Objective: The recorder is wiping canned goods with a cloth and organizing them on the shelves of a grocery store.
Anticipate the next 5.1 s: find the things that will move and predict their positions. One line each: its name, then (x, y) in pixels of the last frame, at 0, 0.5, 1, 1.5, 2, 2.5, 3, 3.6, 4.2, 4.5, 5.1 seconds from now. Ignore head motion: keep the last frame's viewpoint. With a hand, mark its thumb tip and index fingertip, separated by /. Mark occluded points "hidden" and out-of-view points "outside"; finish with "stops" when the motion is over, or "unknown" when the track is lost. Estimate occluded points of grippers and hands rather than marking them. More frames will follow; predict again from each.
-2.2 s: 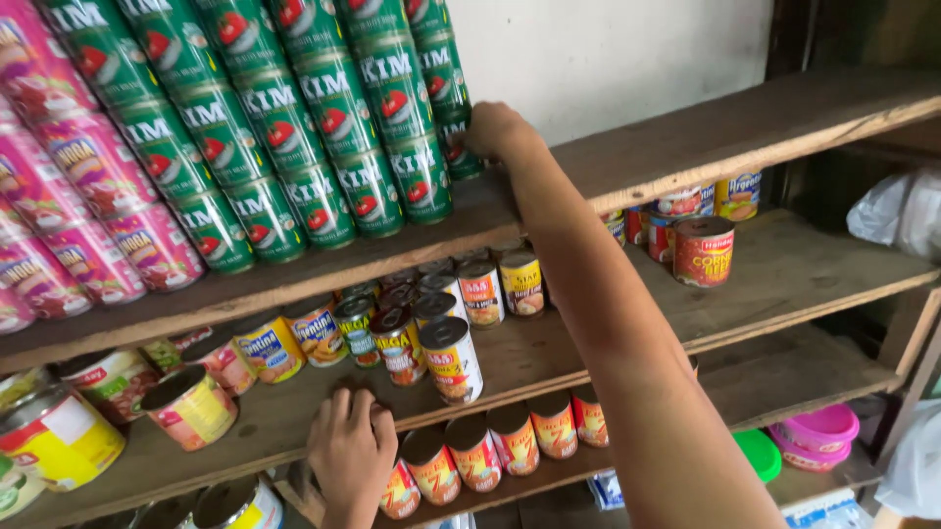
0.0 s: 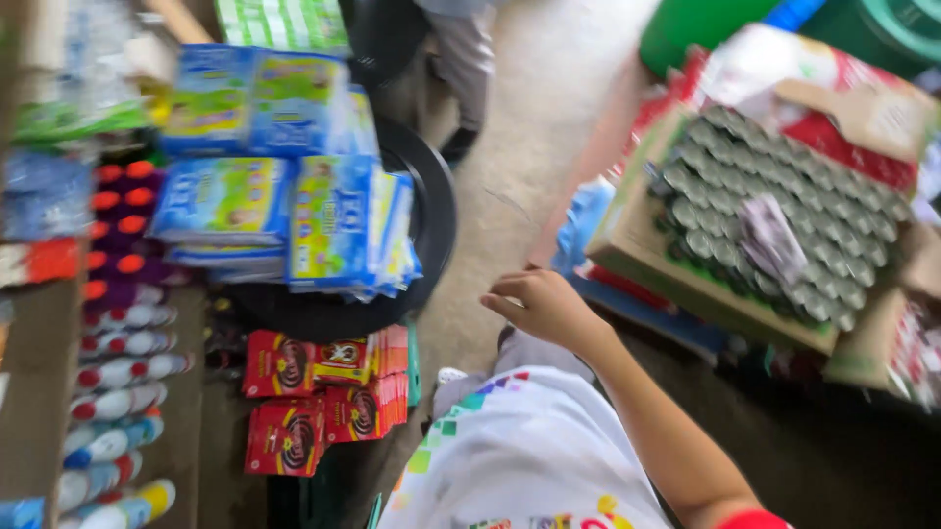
lilac wiping cloth: (772, 238) (772, 238) (772, 238) (727, 162) (716, 175) (759, 244) (784, 193) (801, 67) (804, 90) (802, 87) (791, 89)
green KIM can: (685, 215) (685, 215) (685, 215) (685, 215) (685, 215) (685, 215) (657, 198) (673, 191) (689, 184) (697, 180) hidden
right hand: (483, 303)/(489, 302) (511, 319)/(514, 302) (633, 277)/(631, 268) (691, 213)/(711, 172) (707, 209)/(712, 188) (770, 265)/(755, 250) (785, 219)/(763, 208) (716, 151)/(753, 110) (726, 165)/(759, 130) (734, 151)/(756, 130) (711, 164)/(748, 128)

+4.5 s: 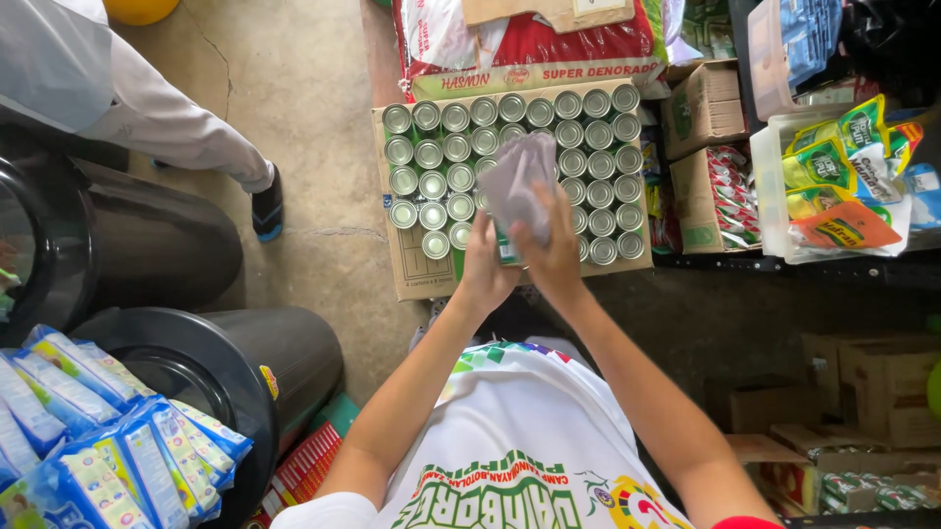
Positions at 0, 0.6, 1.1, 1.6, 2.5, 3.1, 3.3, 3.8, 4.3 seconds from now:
lilac wiping cloth: (520, 185) (493, 220) (503, 208) (492, 217) (538, 229) (544, 196) (538, 199) (543, 181) (541, 197)
green KIM can: (507, 245) hidden hidden hidden (509, 227) (496, 196) (493, 200) (500, 199) (492, 199)
left hand: (491, 211)/(522, 200) (486, 212)/(516, 200) (491, 202)/(527, 191) (496, 216)/(522, 200) (523, 245)/(519, 197) (472, 188)/(510, 176) (473, 190)/(519, 179) (471, 191)/(513, 180) (463, 189)/(500, 177)
right hand: (514, 227)/(529, 188) (497, 255)/(507, 214) (495, 252)/(515, 206) (497, 254)/(512, 215) (548, 241)/(539, 220) (540, 214)/(550, 193) (520, 227)/(552, 196) (520, 211)/(557, 175) (520, 213)/(547, 189)

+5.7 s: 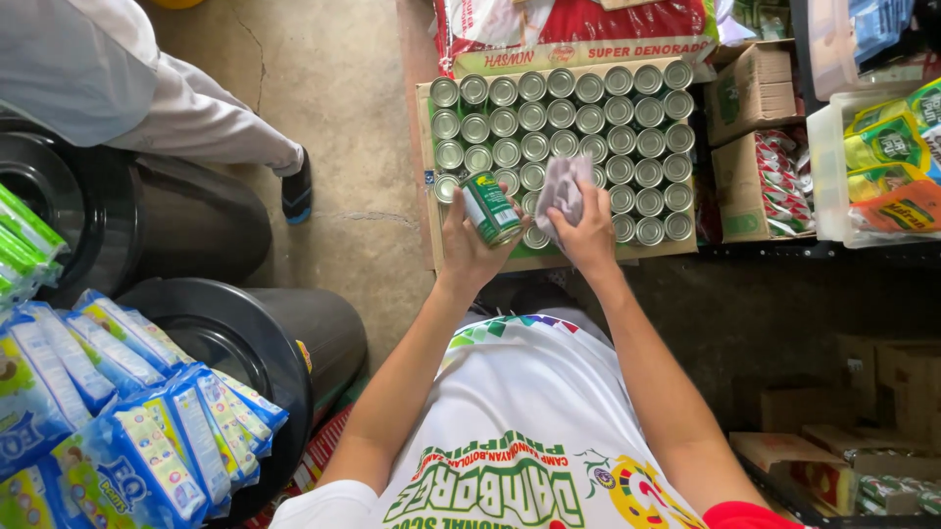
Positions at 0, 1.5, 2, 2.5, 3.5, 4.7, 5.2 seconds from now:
lilac wiping cloth: (565, 191) (549, 203) (549, 203) (549, 203) hidden hidden hidden
green KIM can: (491, 209) (526, 281) (476, 394) outside outside outside outside
left hand: (454, 188)/(497, 187) (501, 311)/(548, 277) (486, 439)/(513, 399) outside/(416, 503) outside outside outside
right hand: (549, 217)/(575, 182) (555, 292)/(534, 286) (503, 410)/(484, 399) outside outside outside outside

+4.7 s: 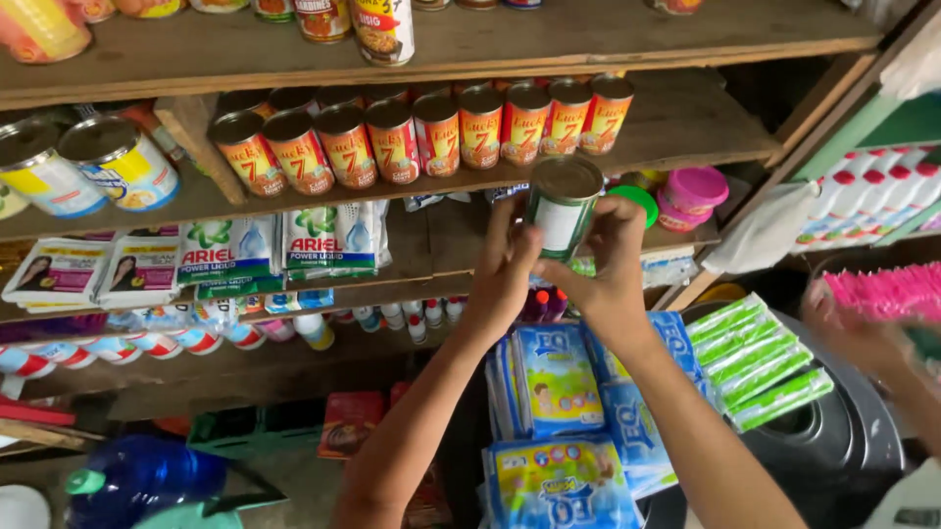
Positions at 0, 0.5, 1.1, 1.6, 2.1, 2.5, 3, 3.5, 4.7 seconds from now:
green KIM can: (560, 209) (592, 114) outside outside outside outside outside outside outside
left hand: (529, 231)/(535, 200) (528, 119)/(554, 109) (572, 63)/(543, 31) (567, 68)/(537, 39) (567, 80)/(536, 52) (562, 76)/(528, 53) (556, 88)/(522, 69) (568, 74)/(532, 55) (551, 92)/(517, 69)
right hand: (540, 266)/(592, 209) (585, 175)/(602, 97) outside outside outside outside outside outside outside

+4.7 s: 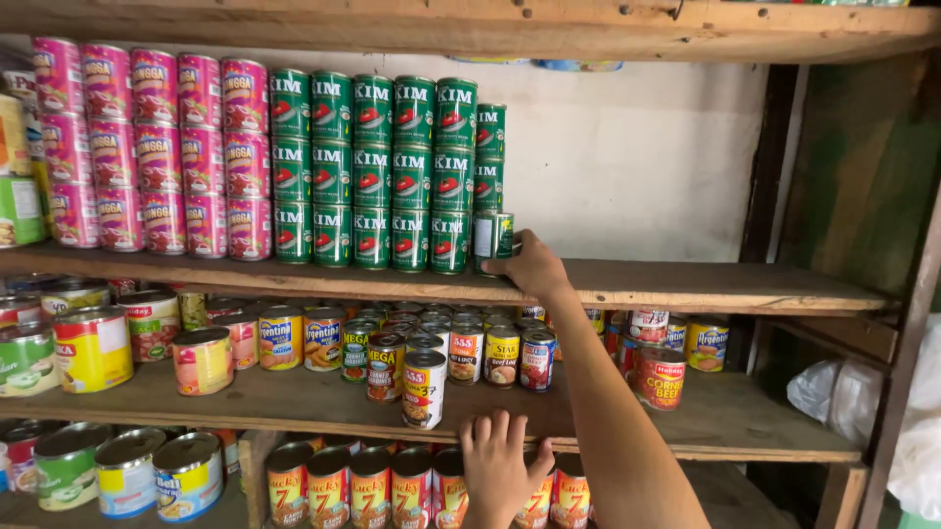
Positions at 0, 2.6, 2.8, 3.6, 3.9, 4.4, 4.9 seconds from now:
right hand: (483, 267)/(516, 244) outside unknown

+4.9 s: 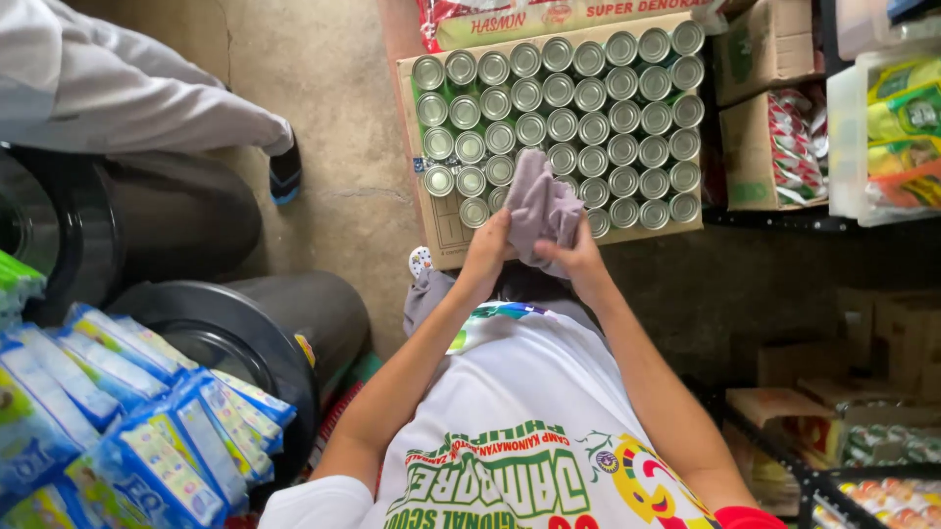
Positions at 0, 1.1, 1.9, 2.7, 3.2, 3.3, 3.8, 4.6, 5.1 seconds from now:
lilac wiping cloth: (540, 210) (591, 191) (465, 182) (508, 225) (554, 234) (530, 296) (481, 398) (461, 429) (468, 421)
green KIM can: (473, 212) (488, 210) (475, 225) (500, 242) (525, 249) (516, 262) (471, 329) (460, 379) (454, 407)
left hand: (505, 214)/(523, 221) (494, 218)/(478, 193) (448, 185)/(488, 173) (482, 206)/(510, 202) (495, 218)/(518, 205) (489, 228)/(507, 215) (448, 298)/(485, 289) (443, 352)/(474, 343) (431, 376)/(476, 361)
right hand: (543, 243)/(556, 199) (587, 213)/(596, 181) (480, 215)/(489, 171) (502, 245)/(515, 206) (543, 247)/(548, 206) (527, 285)/(542, 246) (490, 366)/(495, 328) (470, 397)/(481, 369) (479, 397)/(494, 363)

